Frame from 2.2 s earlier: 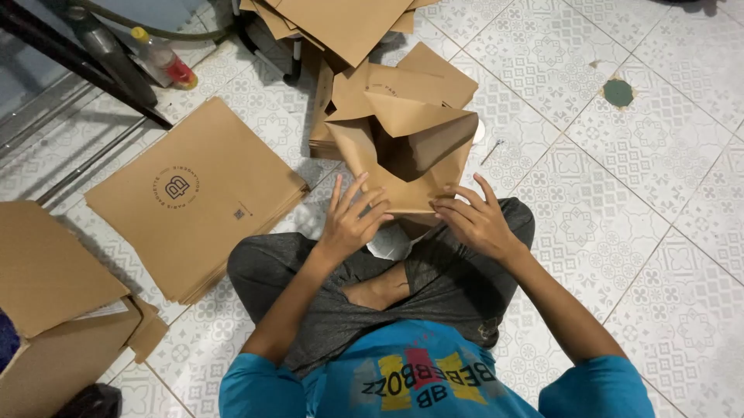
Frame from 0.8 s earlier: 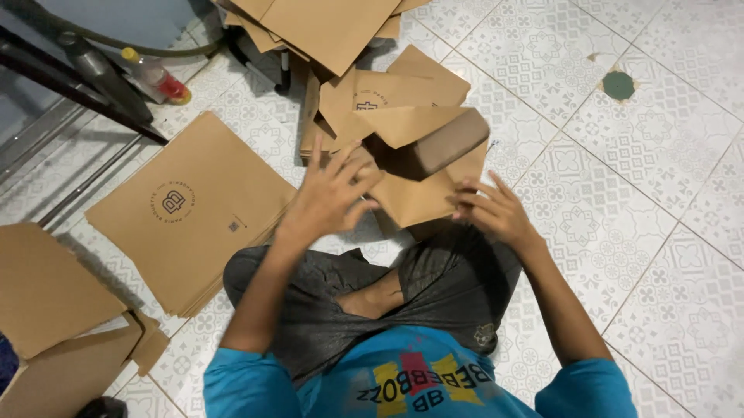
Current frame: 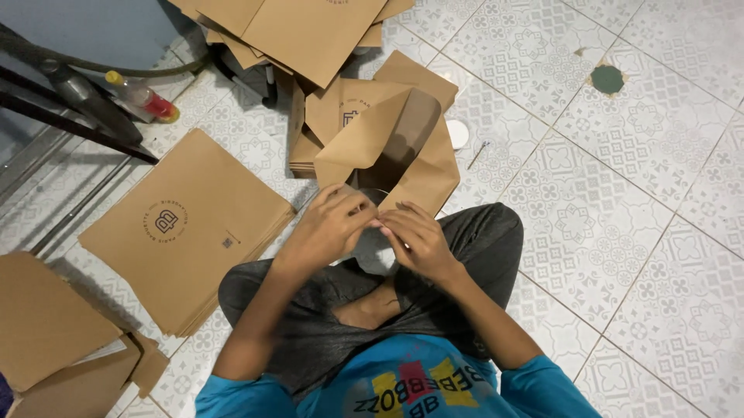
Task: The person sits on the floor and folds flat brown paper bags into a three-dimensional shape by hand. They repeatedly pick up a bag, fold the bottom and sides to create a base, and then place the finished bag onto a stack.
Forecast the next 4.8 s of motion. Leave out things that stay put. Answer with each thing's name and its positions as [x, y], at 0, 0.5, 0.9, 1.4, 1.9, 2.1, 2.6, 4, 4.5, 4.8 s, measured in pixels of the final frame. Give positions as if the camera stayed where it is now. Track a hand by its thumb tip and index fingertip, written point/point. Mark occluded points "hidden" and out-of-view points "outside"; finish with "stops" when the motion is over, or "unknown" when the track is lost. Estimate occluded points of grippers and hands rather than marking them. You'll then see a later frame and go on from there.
brown paper bag with logo: [389, 160] [363, 166] [357, 163] [380, 213] [391, 183] [389, 172] [402, 175] [417, 195] [355, 206] [351, 220]
left hand: [374, 221]/[376, 216] [357, 213]/[354, 218] [365, 241]/[298, 224] [317, 230]/[336, 238] [359, 163]/[367, 144] [411, 235]/[405, 217] [425, 220]/[426, 221] [424, 253]/[395, 185] [424, 237]/[407, 206] [421, 244]/[407, 190]
right hand: [378, 228]/[376, 222] [395, 230]/[389, 222] [389, 236]/[386, 237] [416, 216]/[409, 180] [427, 245]/[422, 238] [424, 235]/[421, 223] [441, 220]/[442, 219] [468, 253]/[481, 228] [420, 221]/[424, 212] [421, 219]/[419, 212]

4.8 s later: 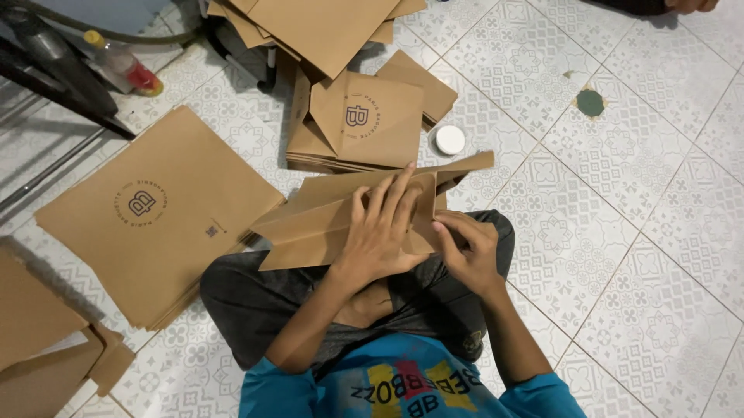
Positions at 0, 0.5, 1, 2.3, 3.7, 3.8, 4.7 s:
brown paper bag with logo: [360, 215] [358, 224] [382, 237] [372, 191] [339, 222] [342, 222] [336, 238]
left hand: [428, 245]/[422, 189] [412, 251]/[419, 195] [406, 230]/[416, 217] [386, 249]/[411, 228] [385, 247]/[382, 200] [392, 246]/[387, 201] [393, 235]/[400, 185]
right hand: [433, 219]/[432, 212] [411, 252]/[421, 220] [425, 234]/[424, 225] [444, 174]/[434, 184] [412, 219]/[412, 210] [410, 220]/[409, 210] [403, 235]/[407, 210]

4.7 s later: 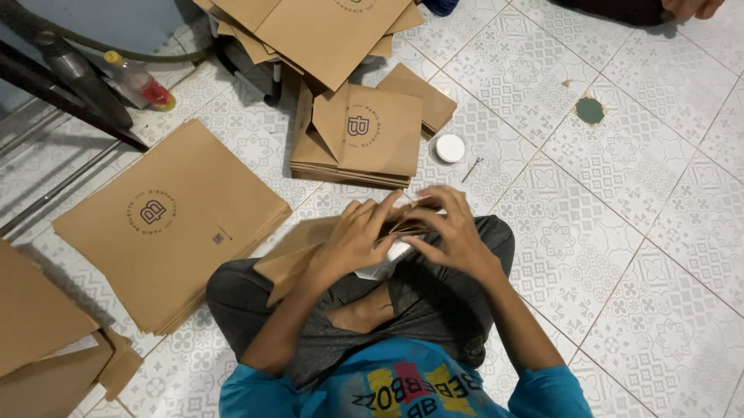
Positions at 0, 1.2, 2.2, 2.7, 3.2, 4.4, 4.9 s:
brown paper bag with logo: [337, 242] [347, 198] [223, 189] [212, 185] [213, 185] [228, 186] [216, 182]
left hand: [392, 239]/[398, 190] [364, 200]/[368, 178] [218, 246]/[199, 240] [220, 251]/[212, 228] [223, 241]/[218, 230] [216, 208]/[192, 184] [220, 229]/[215, 212]
right hand: [402, 238]/[406, 214] [412, 182]/[404, 181] [280, 209]/[267, 194] [267, 231]/[247, 202] [244, 192]/[247, 197] [251, 182]/[236, 152] [248, 203]/[228, 188]

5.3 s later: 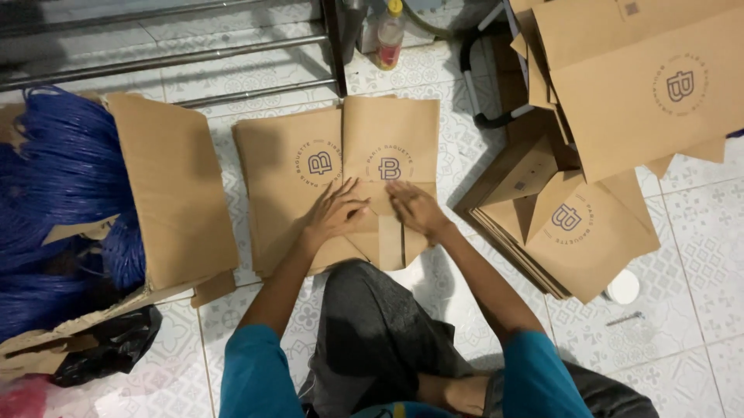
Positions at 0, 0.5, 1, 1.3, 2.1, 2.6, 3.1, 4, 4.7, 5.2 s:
brown paper bag with logo: [391, 179] [391, 177] [393, 183] [394, 178] [392, 172] [392, 168] [391, 164] [702, 240] [596, 238] [573, 225]
left hand: [366, 210]/[368, 204] [378, 215]/[379, 199] [372, 268]/[374, 230] [367, 244]/[368, 230] [365, 234]/[370, 218] [353, 231]/[371, 213] [369, 207]/[380, 201] [492, 205]/[473, 181] [526, 191]/[516, 178] [520, 204]/[516, 175]
right hand: [394, 200]/[385, 184] [397, 215]/[404, 187] [411, 262]/[410, 238] [418, 235]/[420, 235] [372, 237]/[416, 188] [419, 226]/[435, 196] [404, 200]/[436, 193] [636, 285]/[651, 282] [555, 231]/[564, 239] [592, 276]/[619, 284]

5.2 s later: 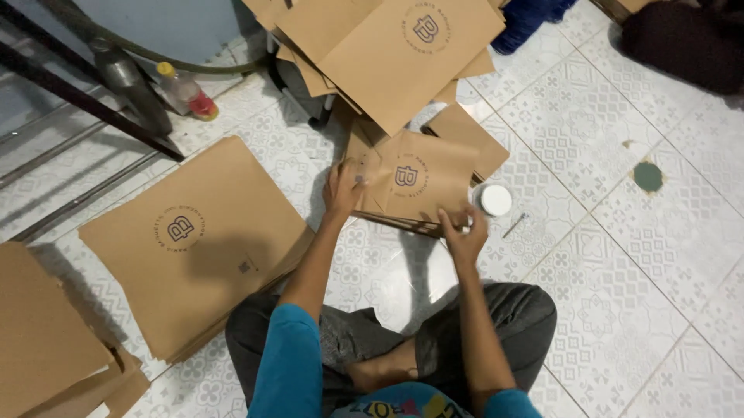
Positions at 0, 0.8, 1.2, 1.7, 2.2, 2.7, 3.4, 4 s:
brown paper bag with logo: [195, 244] [195, 244] [195, 244] [195, 244] [195, 244] [223, 231] [238, 225] [240, 218]
left hand: [367, 181]/[352, 159] [355, 225]/[359, 173] [346, 211]/[357, 175] [366, 219]/[348, 174] [215, 293]/[207, 289] [180, 321]/[147, 323] [151, 302]/[140, 300] [161, 291]/[134, 283]
right hand: [440, 211]/[463, 207] [418, 239]/[439, 212] [428, 232]/[441, 214] [424, 240]/[444, 208] [309, 240]/[312, 224] [289, 227]/[304, 208] [285, 192]/[288, 191] [275, 200]/[287, 167]

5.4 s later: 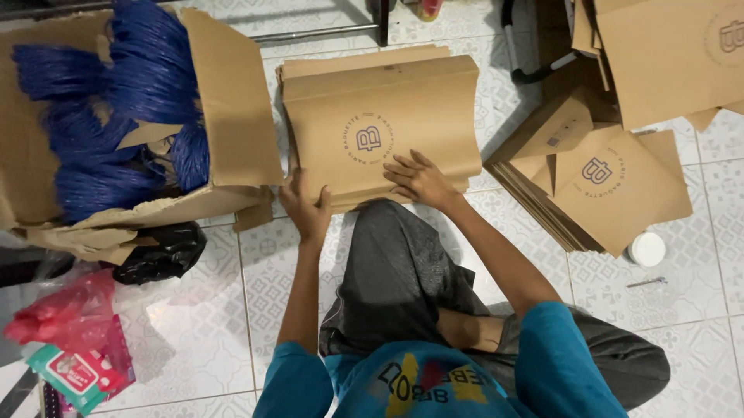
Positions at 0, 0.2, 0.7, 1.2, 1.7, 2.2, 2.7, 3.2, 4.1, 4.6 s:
brown paper bag with logo: [381, 134] [381, 133] [408, 175] [486, 273] [563, 316] [582, 320] [572, 293] [500, 149] [393, 250] [419, 240]
left hand: [328, 189]/[305, 169] [377, 195]/[372, 183] [396, 220]/[407, 213] [466, 306]/[466, 306] [525, 332]/[530, 336] [432, 276]/[457, 284] [437, 172]/[434, 167] [423, 265]/[425, 223] [364, 300]/[378, 323] [369, 310]/[356, 322]
right hand: [387, 191]/[383, 175] [390, 192]/[385, 181] [412, 221]/[405, 216] [594, 343]/[580, 328] [550, 353]/[543, 343] [566, 349]/[562, 341] [594, 292]/[589, 280] [453, 240]/[452, 226] [441, 183]/[440, 176] [486, 192]/[490, 197]

